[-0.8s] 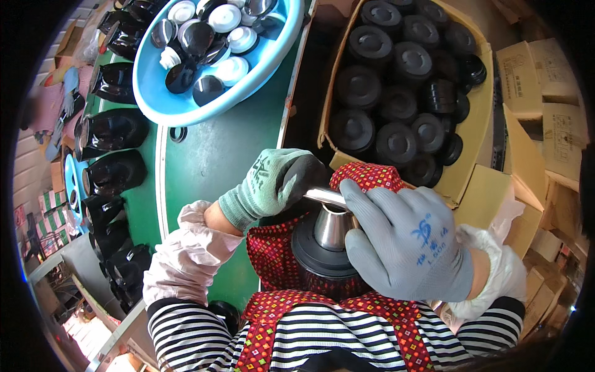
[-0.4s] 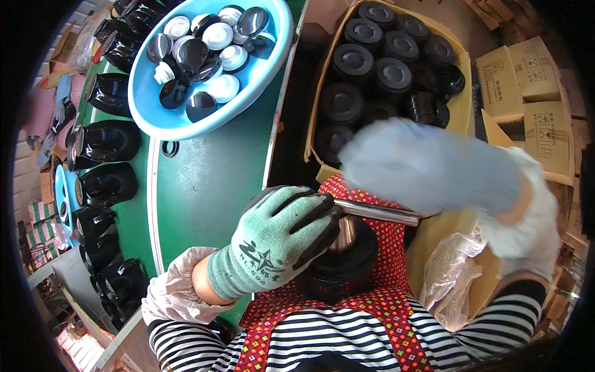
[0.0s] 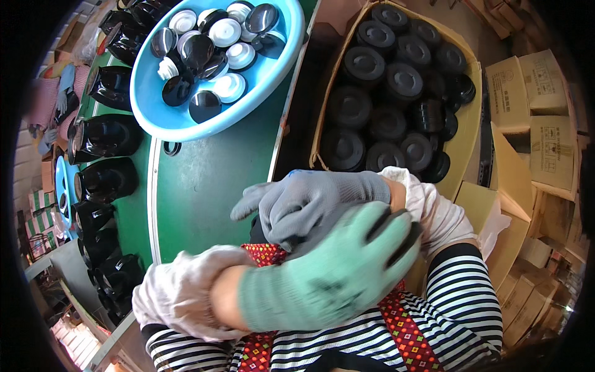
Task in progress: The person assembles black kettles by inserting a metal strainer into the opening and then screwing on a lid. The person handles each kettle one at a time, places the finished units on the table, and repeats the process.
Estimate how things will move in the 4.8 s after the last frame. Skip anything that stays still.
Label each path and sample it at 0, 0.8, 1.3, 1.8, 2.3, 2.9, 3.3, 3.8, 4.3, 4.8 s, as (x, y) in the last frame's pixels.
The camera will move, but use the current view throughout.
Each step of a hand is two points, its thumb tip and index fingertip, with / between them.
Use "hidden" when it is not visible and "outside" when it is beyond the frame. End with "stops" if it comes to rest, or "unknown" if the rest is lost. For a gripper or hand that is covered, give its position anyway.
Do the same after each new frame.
black kettle: hidden hidden (341, 268) (347, 273) (353, 278) (335, 266) (330, 275) (294, 228) (216, 208) (213, 220)
metal T-handle socket wrench: hidden hidden (350, 204) (351, 210) (351, 215) (340, 230) (182, 232) (154, 288) stops
black and white screw lid: (205, 107) (205, 107) (205, 107) (205, 107) (205, 107) (205, 107) (205, 107) (205, 107) (205, 107) (201, 82)
left hand: (379, 275)/(418, 235) (382, 276)/(392, 202) (330, 232)/(316, 210) (402, 242)/(409, 190) (333, 271)/(320, 208) (317, 225)/(316, 199) (187, 242)/(181, 234) (269, 297)/(220, 253) (221, 251)/(215, 239) (230, 254)/(207, 246)
right hand: (284, 240)/(295, 243) (355, 243)/(331, 216) (346, 243)/(368, 214) (339, 216)/(329, 204) (337, 255)/(344, 216) (338, 240)/(351, 192) (339, 293)/(337, 234) (369, 169)/(329, 154) (222, 95)/(186, 93) (195, 101)/(196, 70)

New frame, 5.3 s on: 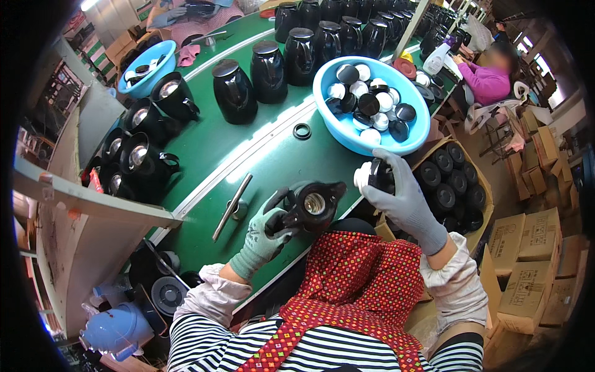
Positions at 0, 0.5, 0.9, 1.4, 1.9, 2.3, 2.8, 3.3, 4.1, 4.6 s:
black kettle: (311, 207) (306, 200) (305, 198) (309, 207) (307, 211) (306, 201) (302, 215) (304, 212) (298, 207) (299, 207)
black and white screw lid: (374, 177) (342, 173) (340, 173) (340, 173) (340, 173) (340, 173) (340, 173) (335, 173) (319, 224) (324, 222)
left hand: (295, 230)/(291, 219) (308, 244)/(300, 224) (301, 194)/(316, 161) (305, 195)/(300, 189) (309, 191)/(300, 181) (281, 182)/(265, 155) (298, 222)/(283, 179) (321, 240)/(306, 210) (300, 233)/(300, 199) (302, 231)/(295, 190)
right hand: (363, 191)/(372, 157) (335, 181)/(343, 154) (306, 193)/(314, 174) (317, 190)/(322, 182) (317, 185)/(318, 182) (345, 198)/(339, 192) (331, 237)/(328, 228) (329, 186)/(326, 160) (317, 234)/(304, 204) (317, 232)/(302, 199)

